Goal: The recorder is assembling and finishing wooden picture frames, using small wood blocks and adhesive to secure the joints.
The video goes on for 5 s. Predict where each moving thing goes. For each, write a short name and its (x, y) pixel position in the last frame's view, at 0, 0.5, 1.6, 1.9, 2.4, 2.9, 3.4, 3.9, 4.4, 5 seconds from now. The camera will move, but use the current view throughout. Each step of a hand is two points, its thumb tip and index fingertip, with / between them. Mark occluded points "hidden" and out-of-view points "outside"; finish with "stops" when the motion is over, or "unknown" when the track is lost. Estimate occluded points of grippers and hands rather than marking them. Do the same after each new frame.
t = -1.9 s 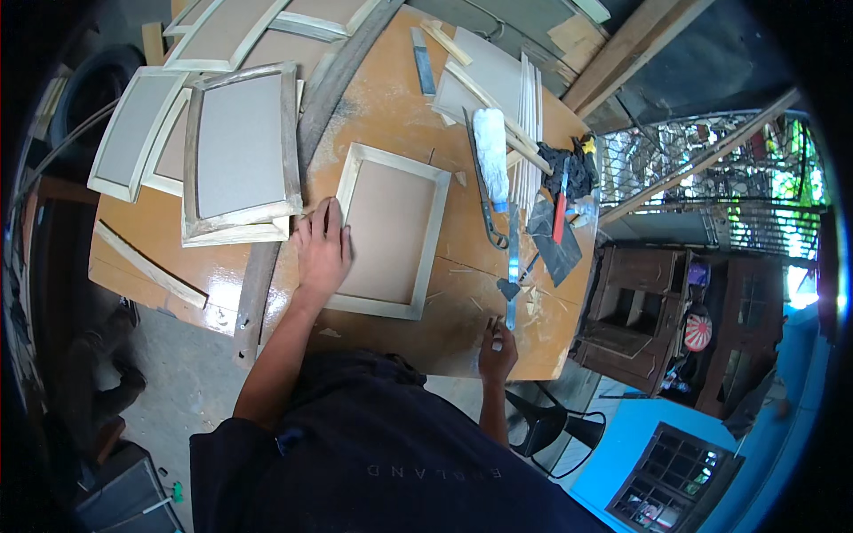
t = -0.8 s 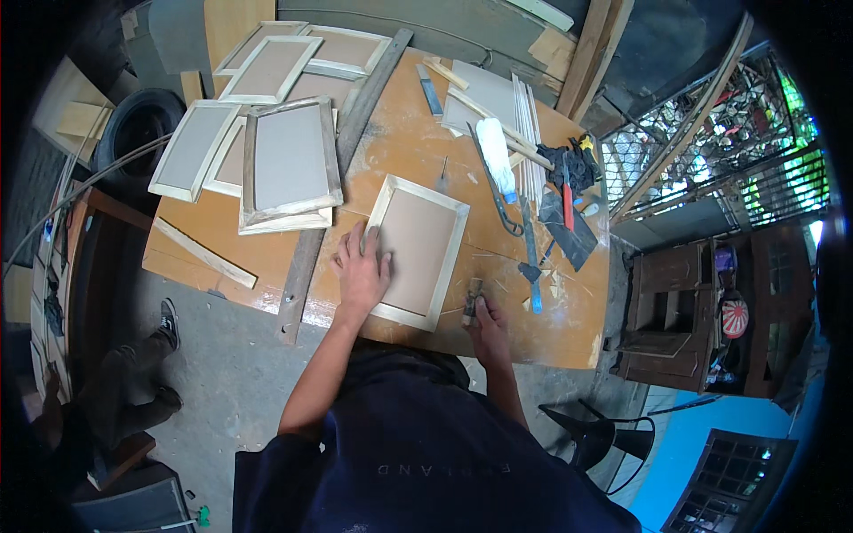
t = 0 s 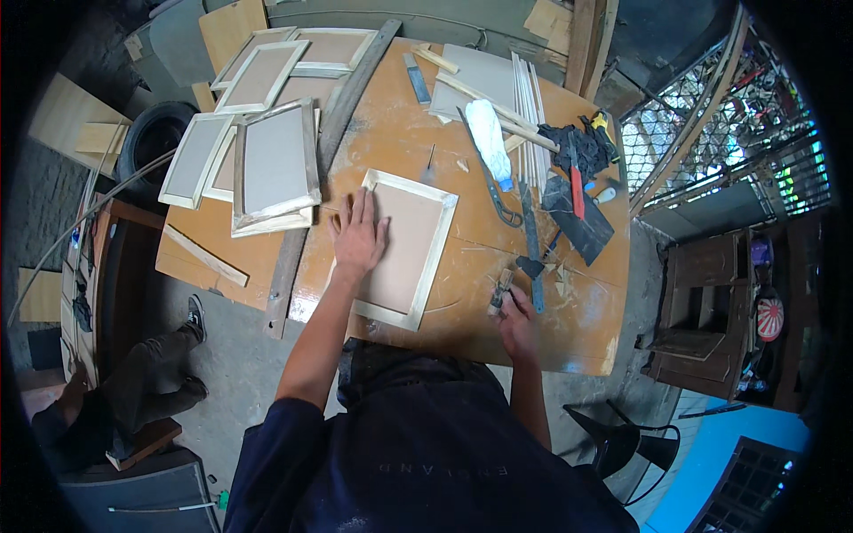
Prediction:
light wooden picture frame with brown backing: (397, 249) (393, 255) (390, 248) (390, 248) (390, 248) (394, 252) (397, 255) (384, 271) (399, 270) (411, 270)
small wooden hand plane: (501, 292) (507, 287) (471, 259) (477, 254) (471, 259) (450, 240) (433, 191) (442, 261) (547, 228) (512, 275)
left hand: (386, 220)/(366, 193) (387, 212)/(373, 184) (472, 304)/(462, 258) (473, 317)/(472, 271) (475, 318)/(466, 267) (367, 221)/(363, 196) (367, 230)/(368, 205) (406, 236)/(390, 211) (432, 241)/(417, 212) (399, 320)/(379, 281)
right hand: (508, 296)/(503, 284) (509, 289)/(504, 278) (480, 267)/(468, 256) (486, 267)/(473, 253) (474, 272)/(466, 256) (450, 248)/(452, 230) (432, 200)/(437, 183) (443, 271)/(448, 256) (555, 234)/(544, 220) (509, 276)/(507, 272)

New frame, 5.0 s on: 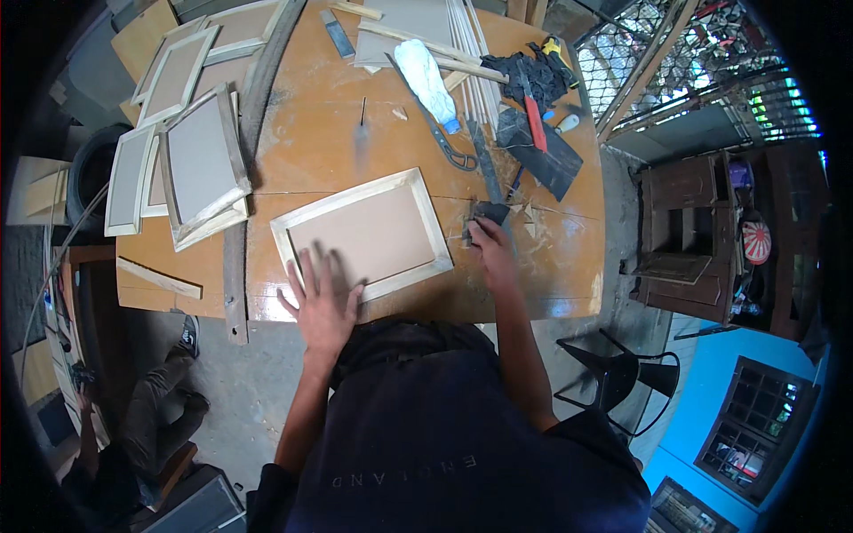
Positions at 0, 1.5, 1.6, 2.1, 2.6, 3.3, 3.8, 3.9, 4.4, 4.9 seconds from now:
light wooden picture frame with brown backing: (363, 237) (336, 269) (336, 266) (336, 269) (337, 264) stops
small wooden hand plane: (475, 223) (406, 222) (401, 202) (406, 226) (399, 190) (408, 223) (406, 192) (415, 228) (405, 187) (401, 192)
left hand: (361, 294)/(331, 258) (407, 248)/(375, 212) (409, 252)/(379, 215) (408, 249)/(377, 214) stops
right hand: (471, 224)/(468, 219) (406, 232)/(409, 214) (402, 214)/(405, 196) (406, 230)/(408, 214) (402, 203)/(405, 187) (408, 232)/(411, 218) (407, 203)/(412, 187) (413, 231)/(417, 215) (406, 199)/(411, 185) (401, 203)/(403, 186)

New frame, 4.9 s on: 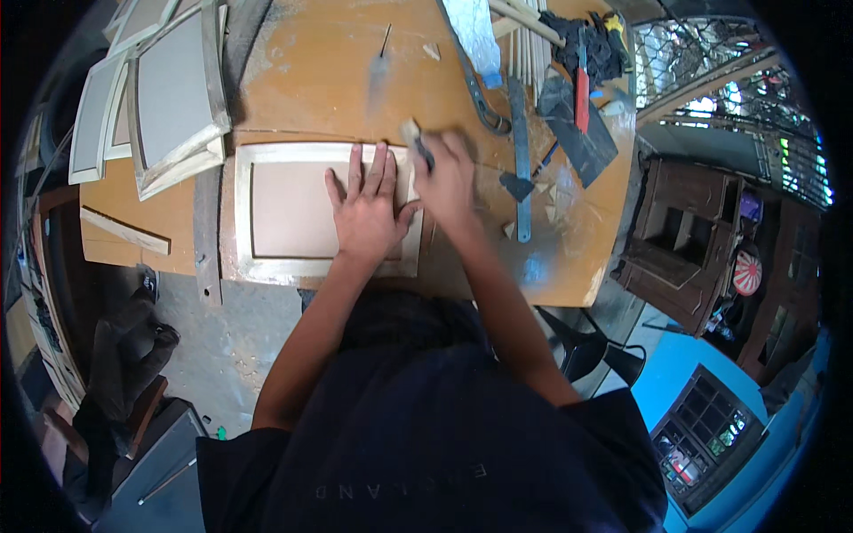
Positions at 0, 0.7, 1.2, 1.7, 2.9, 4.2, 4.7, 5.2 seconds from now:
small wooden hand plane: (418, 143) (476, 185) (455, 184) (416, 162) (410, 175) (411, 142) (415, 180) (406, 159)
left hand: (415, 204)/(388, 156) (417, 199)/(424, 160) (413, 220)/(417, 176) (414, 221)/(380, 154) (411, 224)/(375, 153) (416, 219)/(383, 150) stops
right hand: (415, 155)/(422, 136) (472, 194)/(478, 185) (448, 194)/(459, 180) (413, 174)/(425, 158) (410, 190)/(417, 173) (409, 156)/(415, 139) (410, 190)/(419, 173) (405, 172)/(410, 150)

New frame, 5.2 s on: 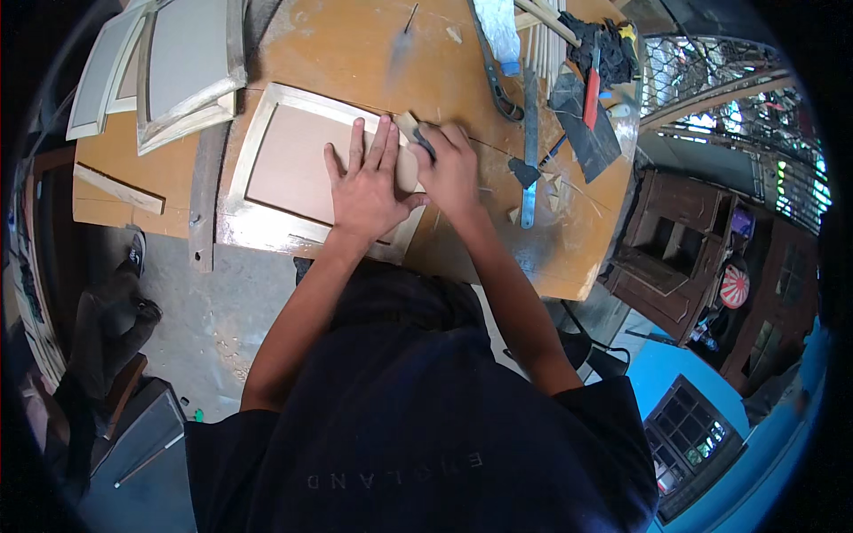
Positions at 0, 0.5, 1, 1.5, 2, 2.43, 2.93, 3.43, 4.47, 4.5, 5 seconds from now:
small wooden hand plane: (416, 135) (426, 147) (435, 166) (436, 129) (472, 200) (463, 187) (463, 178) (460, 169) (469, 165) (470, 165) (462, 161)
right hand: (413, 148)/(422, 126) (423, 159)/(432, 145) (430, 175)/(440, 162) (430, 142)/(442, 133) (464, 211)/(479, 200) (454, 199)/(469, 186) (453, 190)/(468, 176) (451, 181)/(465, 166) (455, 174)/(472, 161) stops

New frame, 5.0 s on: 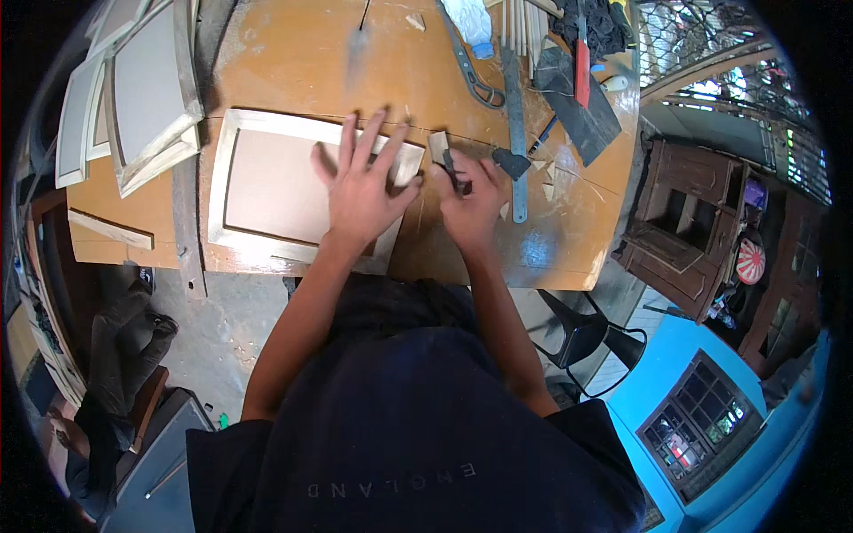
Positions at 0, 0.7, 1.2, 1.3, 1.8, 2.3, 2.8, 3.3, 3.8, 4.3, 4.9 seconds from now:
small wooden hand plane: (444, 156) (408, 162) (404, 130) (408, 172) (405, 147) (402, 123) (410, 145) (418, 168) (418, 149) (473, 171) (463, 187)
left hand: (415, 180)/(401, 137) (401, 191)/(374, 135) stops
right hand: (436, 170)/(452, 153) (404, 173)/(415, 157) (404, 152)/(412, 137) (405, 170)/(413, 155) (401, 157)/(408, 142) (400, 134)/(411, 119) (408, 151)/(416, 138) (413, 168)/(424, 152) (413, 164)/(425, 149) (462, 179)/(479, 167) (461, 199)/(493, 178)

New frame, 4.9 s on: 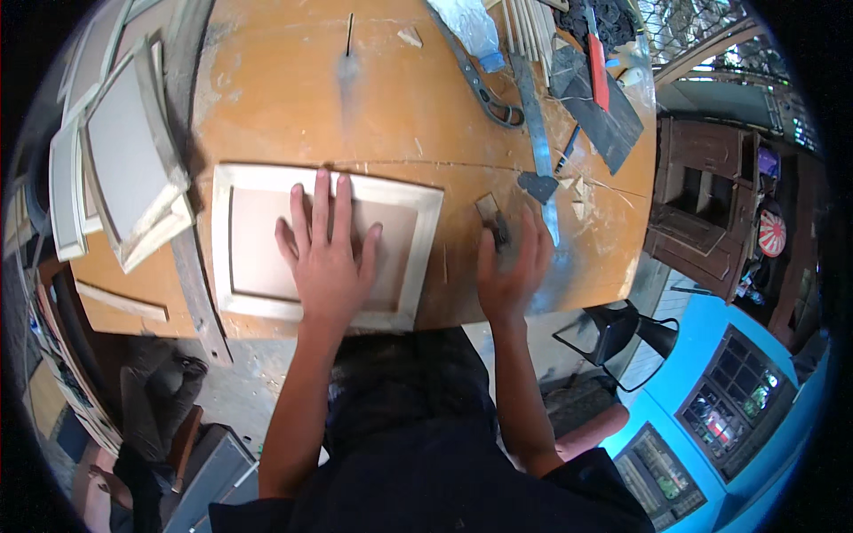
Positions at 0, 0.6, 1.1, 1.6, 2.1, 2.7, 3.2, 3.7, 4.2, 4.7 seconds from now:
left hand: (372, 229)/(342, 178) (331, 220)/(341, 186) (333, 210)/(340, 179) (348, 195)/(349, 167) (356, 189)/(359, 162) (346, 201)/(348, 162) (230, 247)/(219, 217) (216, 249)/(204, 225) (233, 240)/(222, 212) (403, 210)/(417, 177)
right hand: (491, 232)/(525, 207) (402, 299)/(406, 254) (406, 260)/(422, 206) (382, 274)/(400, 223) (410, 233)/(434, 191) (399, 266)/(413, 225) (428, 218)/(450, 203) (430, 218)/(455, 196) (430, 211)/(457, 193) (431, 211)/(455, 194)

